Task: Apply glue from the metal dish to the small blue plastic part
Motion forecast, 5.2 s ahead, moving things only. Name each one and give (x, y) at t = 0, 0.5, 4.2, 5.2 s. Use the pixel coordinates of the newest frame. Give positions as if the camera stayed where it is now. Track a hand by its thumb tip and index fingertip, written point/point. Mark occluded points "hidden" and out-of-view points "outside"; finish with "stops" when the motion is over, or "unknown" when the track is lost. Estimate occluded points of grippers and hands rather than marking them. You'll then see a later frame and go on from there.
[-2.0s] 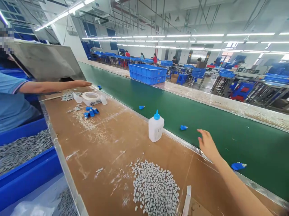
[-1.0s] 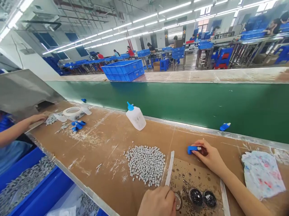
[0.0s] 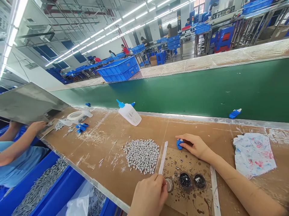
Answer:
small blue plastic part with white tip: (180, 144) (173, 178) (231, 109) (231, 109)
small blue plastic part with white tip: (133, 104) (133, 104) (189, 140) (180, 143)
left hand: (156, 184)/(162, 187) (152, 178)/(156, 179) unknown
right hand: (179, 142)/(175, 140) (167, 178)/(164, 169) (178, 136)/(181, 135) (180, 141)/(180, 141)

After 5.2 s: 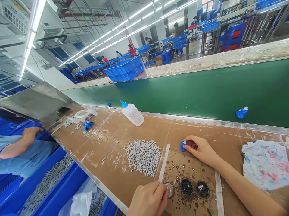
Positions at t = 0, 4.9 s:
small blue plastic part with white tip: (183, 146) (227, 106)
left hand: (157, 189)/(163, 195) (131, 178)/(138, 178)
right hand: (183, 145)/(182, 144) (197, 132)/(205, 119)

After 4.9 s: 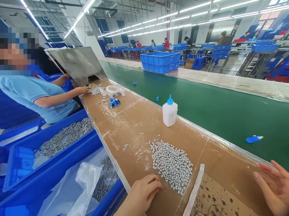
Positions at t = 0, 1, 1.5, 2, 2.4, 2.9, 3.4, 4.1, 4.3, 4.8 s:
left hand: (154, 187)/(161, 191) (154, 189)/(156, 193) (186, 215)/outside outside outside outside outside outside outside outside
right hand: (247, 175)/(262, 164) (251, 179)/(251, 168) (251, 182)/(249, 168) (249, 183)/(249, 167) (250, 185)/(252, 168) (243, 180)/(248, 167) (240, 180)/(244, 168) (241, 182)/(244, 168) (242, 183)/(245, 167) (244, 185)/(244, 169)

